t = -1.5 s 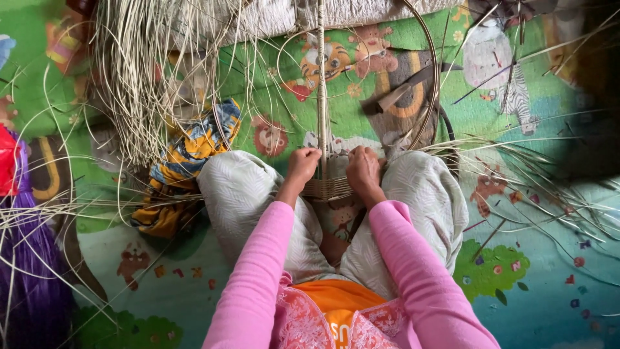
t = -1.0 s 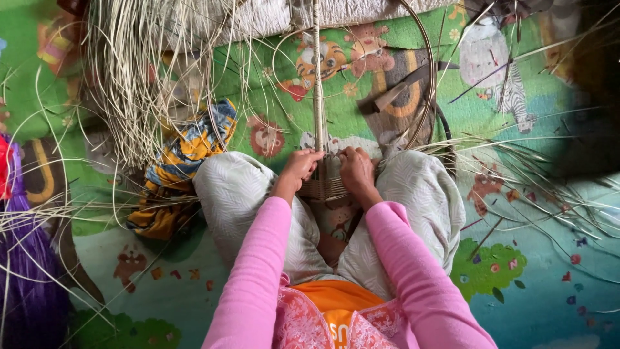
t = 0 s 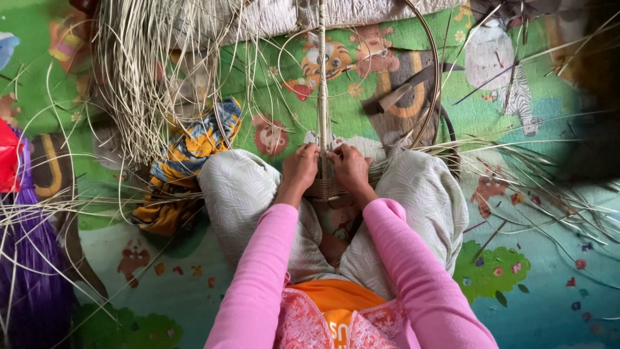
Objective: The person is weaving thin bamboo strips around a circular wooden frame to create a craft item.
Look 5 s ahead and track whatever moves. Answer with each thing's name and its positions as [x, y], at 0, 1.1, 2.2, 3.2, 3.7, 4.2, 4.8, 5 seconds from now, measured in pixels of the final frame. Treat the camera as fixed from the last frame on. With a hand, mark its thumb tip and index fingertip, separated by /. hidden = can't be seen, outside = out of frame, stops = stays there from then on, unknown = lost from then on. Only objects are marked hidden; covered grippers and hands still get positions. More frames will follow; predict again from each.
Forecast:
thin bamboo strip: [325, 152] [328, 159] [327, 165] [329, 169] [326, 168] [328, 170] stops
left hand: [316, 155]/[317, 155] [314, 154]/[311, 146] [328, 173]/[311, 154] [313, 169]/[310, 153] [310, 169]/[310, 153] [310, 166]/[309, 153] [313, 167]/[310, 152] [307, 169]/[305, 150]
right hand: [329, 154]/[336, 155] [344, 161]/[345, 162] [337, 168]/[339, 167] [344, 170]/[346, 170] [334, 174]/[336, 155] [343, 166]/[343, 159] [353, 170]/[356, 173] [353, 168]/[358, 170]

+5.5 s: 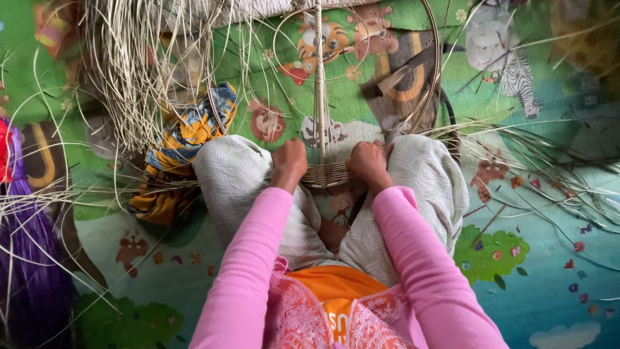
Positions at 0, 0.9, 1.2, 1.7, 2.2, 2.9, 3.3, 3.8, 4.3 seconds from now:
thin bamboo strip: hidden hidden hidden hidden [247, 89] [312, 145] [344, 147] [331, 161] [358, 162]
left hand: [297, 155]/[293, 150] [307, 146]/[300, 128] [312, 160]/[310, 148] [309, 163]/[311, 157] [265, 114]/[262, 98] [308, 151]/[307, 152] [315, 159]/[319, 154] [328, 168]/[327, 171] [331, 189]/[332, 193]
right hand: [355, 159]/[358, 161] [341, 147]/[347, 126] [329, 164]/[328, 144] [328, 170]/[330, 153] [341, 143]/[345, 135] [318, 165]/[310, 142] [372, 139]/[371, 136] [333, 168]/[329, 160] [391, 140]/[394, 137]

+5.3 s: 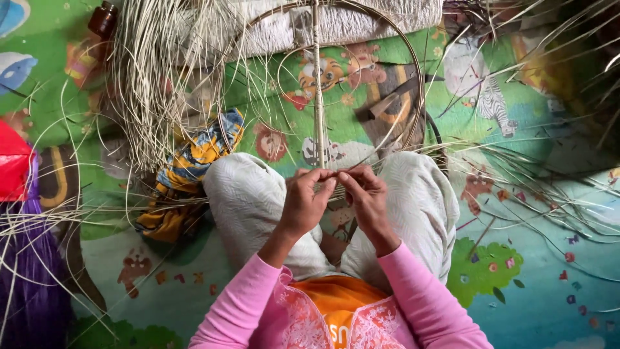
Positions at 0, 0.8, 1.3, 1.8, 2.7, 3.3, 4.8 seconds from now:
thin bamboo strip: [336, 173] [362, 160] [361, 164] [365, 154] [391, 151] [331, 162] [327, 160]
left hand: [335, 181]/[337, 176] [298, 164]/[297, 166] [320, 158]/[318, 161] [314, 154]/[312, 156] [238, 143]/[238, 145] [320, 154]/[319, 161] [314, 164]/[311, 158]
right hand: [344, 175]/[342, 177] [454, 147]/[448, 147] [421, 158]/[415, 165] [421, 155]/[415, 144] [619, 169]/[612, 162] [338, 166]/[338, 172] [340, 168]/[335, 165]

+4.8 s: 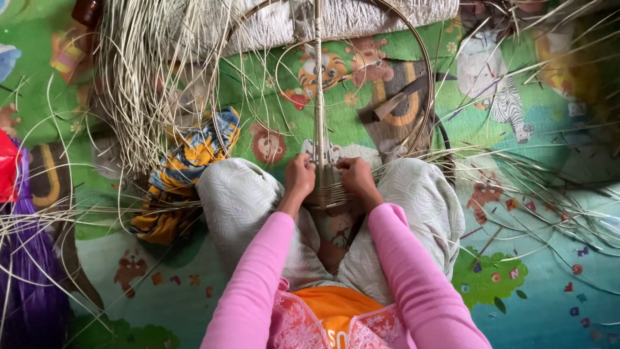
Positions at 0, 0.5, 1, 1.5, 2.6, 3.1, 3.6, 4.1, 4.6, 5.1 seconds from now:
thin bamboo strip: [327, 163] [323, 163] [324, 163] [321, 163] [310, 158] [290, 188] [300, 187] [325, 180] stops
left hand: [313, 167]/[310, 160] [318, 167]/[313, 157] [312, 164]/[314, 163] [303, 156]/[307, 158] [276, 150]/[276, 149] [56, 238]/[53, 243] [17, 220]/[10, 208] [302, 178]/[307, 178] [302, 180]/[301, 178] [289, 178]/[288, 177]
right hand: [340, 172]/[336, 168] [333, 168]/[329, 167] [334, 167]/[331, 164] [336, 166]/[337, 168] [338, 170]/[342, 173] [341, 178]/[345, 183] [344, 180]/[349, 182] [343, 179]/[349, 181] [343, 180]/[348, 182] [356, 180]/[360, 184]

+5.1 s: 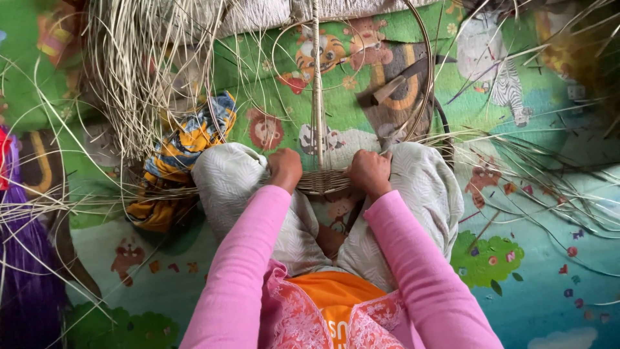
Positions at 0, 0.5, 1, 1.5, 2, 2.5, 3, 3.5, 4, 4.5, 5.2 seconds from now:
left hand: [287, 163]/[286, 162] [301, 160]/[310, 163] [302, 168]/[304, 171] [287, 159]/[288, 163] [290, 161]/[291, 166] [287, 161]/[287, 164] [286, 160]/[287, 163] [320, 153]/[310, 139] [312, 160]/[313, 154] [312, 165]/[313, 154] [229, 98]/[230, 89]
right hand: [355, 165]/[359, 169] [353, 166]/[354, 169] [350, 163]/[353, 167] [353, 166]/[359, 167] [371, 157]/[373, 157] [372, 157]/[372, 157] [379, 143]/[381, 144] [335, 154]/[337, 137] [332, 167]/[330, 153] [331, 169]/[330, 156] [353, 144]/[359, 137]

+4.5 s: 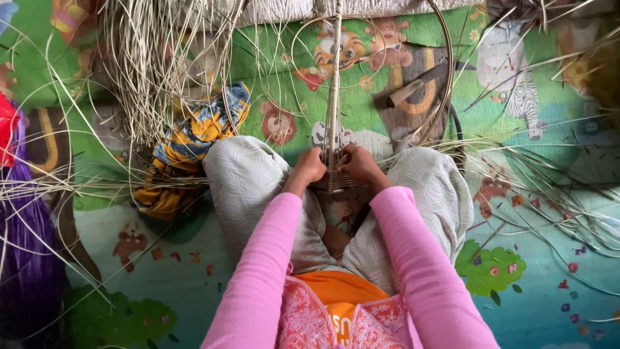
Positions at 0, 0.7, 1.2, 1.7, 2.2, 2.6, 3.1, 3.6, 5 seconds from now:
thin bamboo strip: hidden [245, 91] [256, 94] [243, 85] [203, 90] [287, 135] [273, 144] [336, 163] [347, 173]
left hand: [319, 167]/[320, 156] [240, 94]/[242, 86] [254, 96]/[257, 85] [242, 87]/[245, 88] [198, 91]/[200, 89] [257, 136]/[261, 138] [109, 139]/[120, 144] [322, 170]/[327, 174] [316, 166]/[317, 167]
right hand: [337, 172]/[337, 159] [362, 149]/[368, 142] [361, 150]/[367, 144] [361, 149]/[367, 143] [361, 149]/[367, 143] [332, 150]/[332, 139] [422, 150]/[421, 148] [340, 168]/[340, 167] [367, 190]/[369, 184]

